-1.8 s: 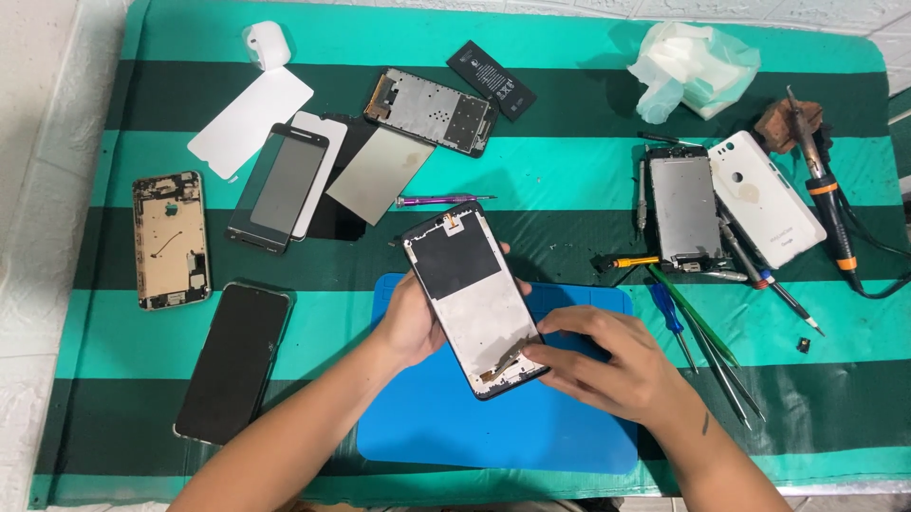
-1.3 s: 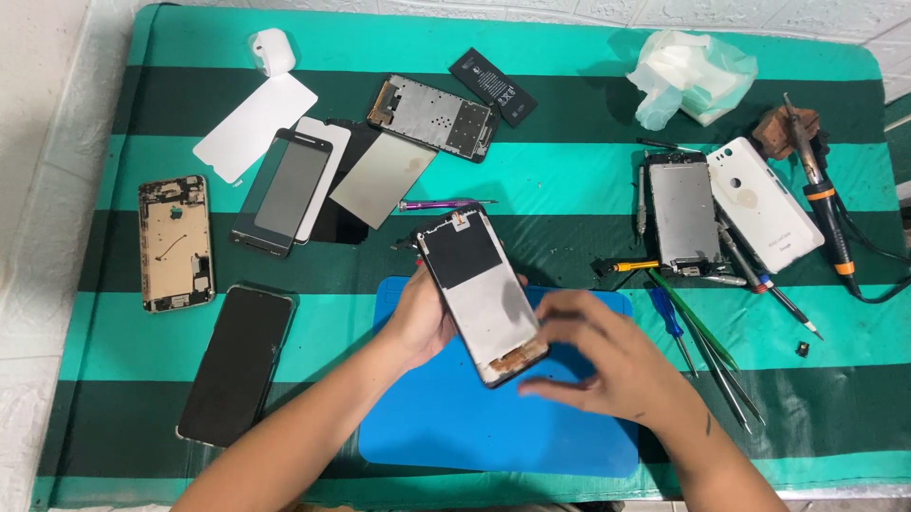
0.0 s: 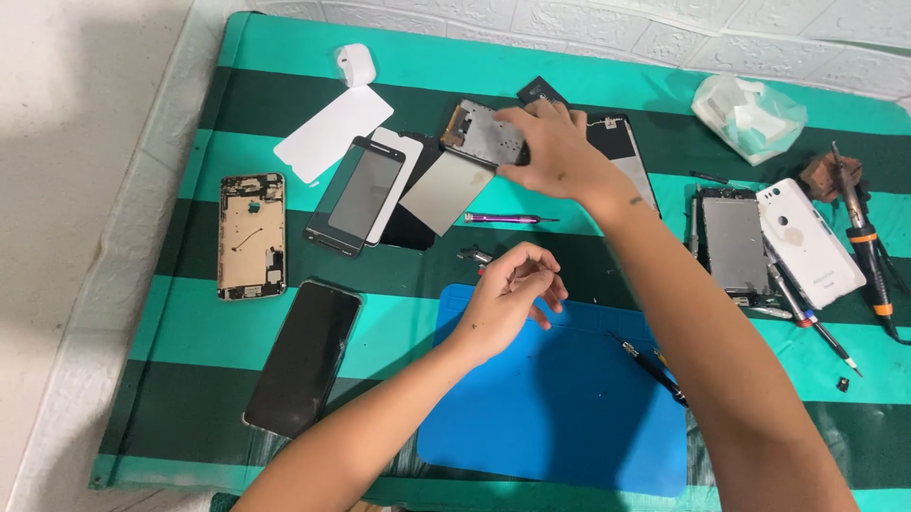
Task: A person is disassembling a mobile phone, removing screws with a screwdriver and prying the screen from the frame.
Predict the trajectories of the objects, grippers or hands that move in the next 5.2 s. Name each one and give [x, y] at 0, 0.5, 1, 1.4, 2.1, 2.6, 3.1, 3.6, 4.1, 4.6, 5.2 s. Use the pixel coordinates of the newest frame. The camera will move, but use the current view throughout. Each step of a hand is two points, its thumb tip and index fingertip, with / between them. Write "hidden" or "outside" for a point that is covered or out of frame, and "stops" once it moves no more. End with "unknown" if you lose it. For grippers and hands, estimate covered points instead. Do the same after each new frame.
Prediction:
dark grey phone with exposed perforated metal plate: [498, 139] [574, 140] [600, 256] [615, 274] [618, 287] [639, 310] [640, 319] [645, 320] [645, 331] [639, 324] [587, 298]
left hand: [550, 274]/[562, 272] [533, 259]/[541, 247] [551, 275]/[559, 240] [569, 306]/[576, 280] [584, 296]/[596, 284] [598, 300]/[605, 287] [577, 300]/[596, 282] [563, 299]/[595, 297] [588, 326]/[597, 285] [585, 326]/[597, 282] [551, 291]/[537, 233]
right hand: [500, 171]/[497, 121] [605, 144]/[548, 149] [596, 290]/[568, 258] [624, 312]/[606, 300] [626, 308]/[611, 300] [633, 311]/[610, 304] [660, 330]/[624, 325] [658, 352]/[640, 334] [649, 337]/[660, 341] [650, 324]/[644, 343] [753, 323]/[754, 334]

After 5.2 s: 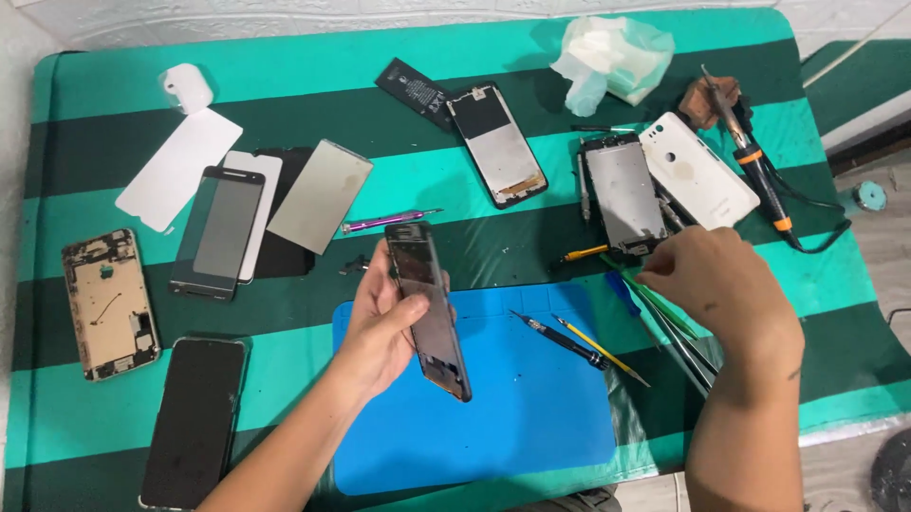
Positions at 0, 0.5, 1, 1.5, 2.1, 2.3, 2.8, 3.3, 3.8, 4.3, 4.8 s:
dark grey phone with exposed perforated metal plate: [428, 310] [413, 337] [419, 344] [422, 350] [424, 358] [426, 355] [426, 346] [424, 330] [424, 315] [439, 347] [441, 365]
green plastic pry tool: [651, 297] [618, 286] [553, 277] [487, 337] [462, 378] [462, 376] [451, 365] [462, 352] [467, 319] [467, 320] [489, 333]
left hand: [421, 298]/[407, 236] [409, 352]/[406, 264] [425, 372]/[411, 269] [425, 388]/[419, 283] [423, 385]/[430, 283] [422, 379]/[427, 279] [429, 360]/[418, 253] [437, 333]/[412, 266] [441, 319]/[410, 251] [463, 347]/[472, 310] [474, 376]/[487, 334]
right hand: [647, 275]/[653, 286] [640, 291]/[631, 288] [586, 300]/[571, 289] [501, 357]/[487, 333] [472, 392]/[447, 361] [472, 394]/[447, 360] [479, 387]/[452, 350] [490, 376]/[466, 335] [500, 342]/[481, 300] [523, 344]/[507, 306] [528, 356]/[504, 330]

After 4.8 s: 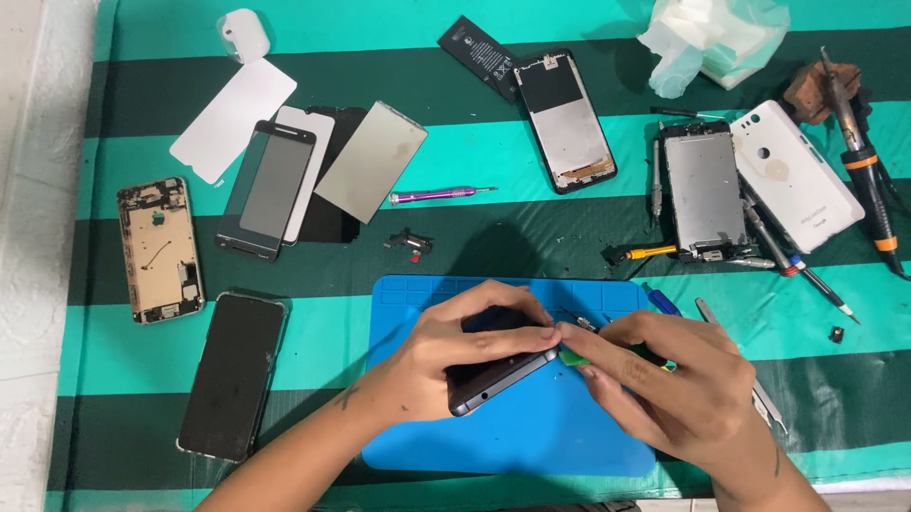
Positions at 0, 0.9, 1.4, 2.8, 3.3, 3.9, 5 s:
green plastic pry tool: [605, 358] [576, 341] [563, 312] [547, 337] [549, 336] [545, 329] [535, 313]
left hand: [532, 379]/[555, 336] [523, 355]/[559, 308] [511, 351]/[539, 277] [525, 369]/[564, 286] [527, 367]/[559, 280] [527, 357]/[553, 272] [524, 351]/[552, 275]
right hand: [591, 363]/[569, 331] [587, 357]/[567, 318] [578, 332]/[559, 286] [563, 349]/[541, 314] [568, 351]/[544, 312] [572, 351]/[543, 309] [567, 335]/[539, 304]

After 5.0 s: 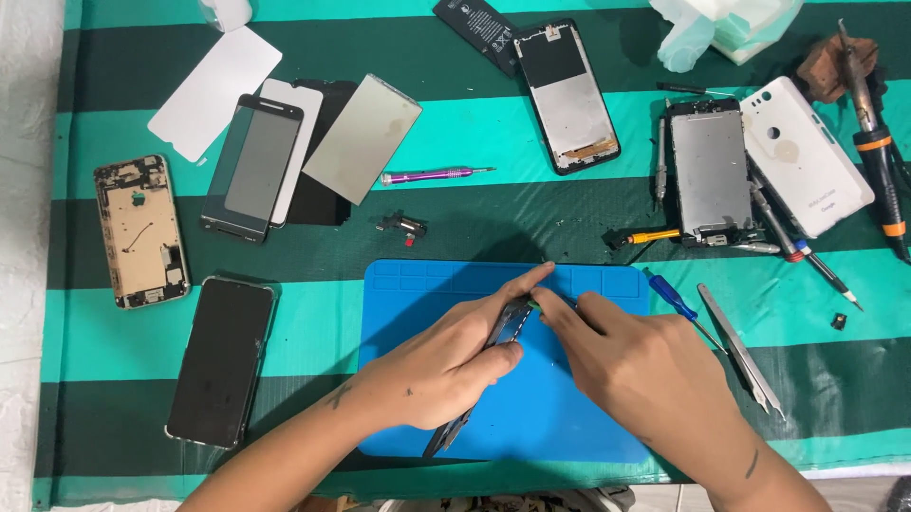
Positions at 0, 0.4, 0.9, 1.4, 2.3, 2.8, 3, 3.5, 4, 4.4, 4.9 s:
dark grey phone with exposed perforated metal plate: [484, 367] [478, 353] [454, 310] [437, 295] [459, 285] [457, 306] [457, 300] [462, 295] [461, 290] [424, 252] [436, 300]
green plastic pry tool: [534, 302] [540, 292] [528, 306] [558, 344] [590, 362] [586, 353] [584, 345] [589, 330] [584, 318] [569, 280] [524, 280]
left hand: [522, 342]/[553, 261] [488, 296]/[540, 235] [410, 240]/[502, 202] [370, 232]/[462, 185] [474, 303]/[472, 214] [479, 326]/[468, 240] [482, 315]/[488, 232] [486, 319]/[511, 273] [488, 322]/[513, 259] [461, 275]/[448, 185] [474, 302]/[493, 239]
right hand: [566, 324]/[538, 292] [552, 310]/[533, 272] [540, 323]/[522, 293] [519, 348]/[506, 328] [525, 351]/[525, 331] [525, 366]/[521, 346] [530, 353]/[528, 342] [546, 328]/[536, 335] [544, 316]/[535, 326] [573, 298]/[537, 278] [540, 299]/[514, 303]

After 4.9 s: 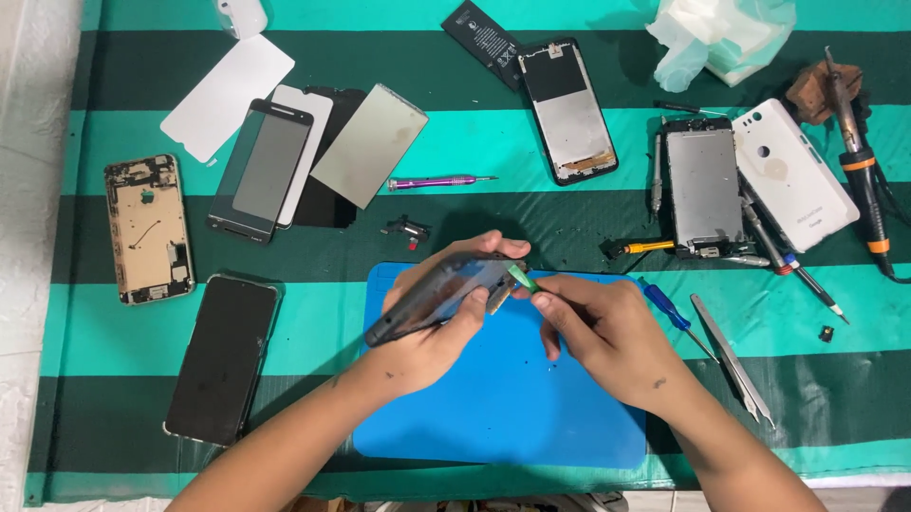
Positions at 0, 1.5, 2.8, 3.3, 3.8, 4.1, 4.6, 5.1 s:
dark grey phone with exposed perforated metal plate: [444, 296] [424, 265] [464, 291] [450, 285] [433, 285] [425, 287] [402, 339] [401, 364]
green plastic pry tool: [527, 282] [523, 286] [650, 375] [657, 395] [654, 406] [644, 417] [603, 452] [588, 449]
left hand: [481, 298]/[499, 240] [400, 270]/[463, 213] [497, 350]/[463, 229] [498, 340]/[484, 286] [497, 334]/[483, 277] [494, 344]/[480, 275] [506, 364]/[487, 341] [503, 378]/[498, 350]
right hand: [542, 300]/[515, 304] [533, 299]/[531, 325] [600, 369]/[560, 363] [598, 375]/[563, 358] [577, 373]/[551, 357] [576, 386]/[547, 359] [545, 422]/[539, 371] [547, 452]/[531, 389]

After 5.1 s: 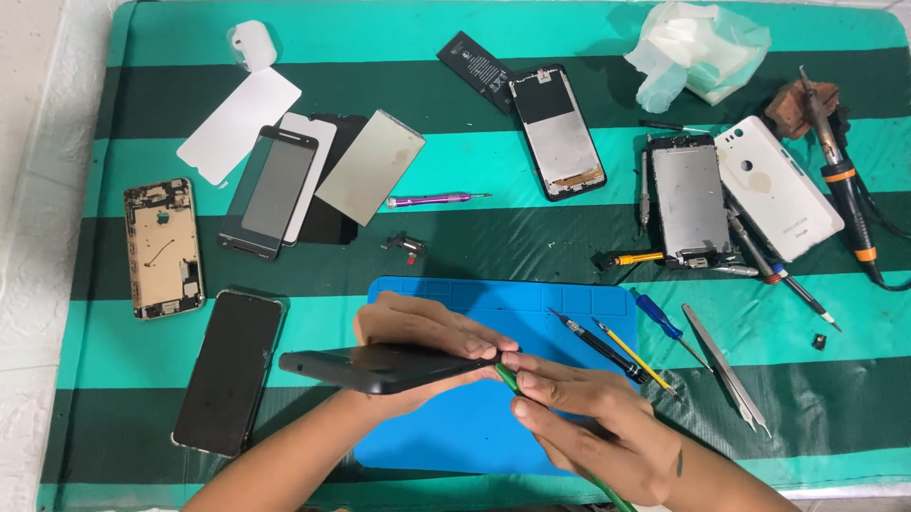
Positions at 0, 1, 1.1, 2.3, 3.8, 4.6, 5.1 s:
dark grey phone with exposed perforated metal plate: [394, 367] [394, 373] [394, 374] [398, 348] [410, 278] [415, 302] [407, 315]
green plastic pry tool: [572, 448] [580, 459] [578, 460] [582, 439] [553, 293] stops
thin yellow screwdriver: [633, 356] [633, 356] [633, 356] [633, 356] hidden [639, 318] [621, 368]
left hand: [490, 381]/[484, 353] [491, 389]/[485, 359] [492, 387]/[487, 357] [500, 370]/[499, 340] [496, 310]/[491, 293] [479, 337]/[480, 307] [477, 353]/[467, 313]
right hand: [537, 456]/[518, 392] [522, 431]/[519, 400] [522, 429]/[519, 401] [516, 395]/[521, 387] [516, 322]/[553, 349] [640, 343]/[636, 325] [551, 364]/[576, 358]

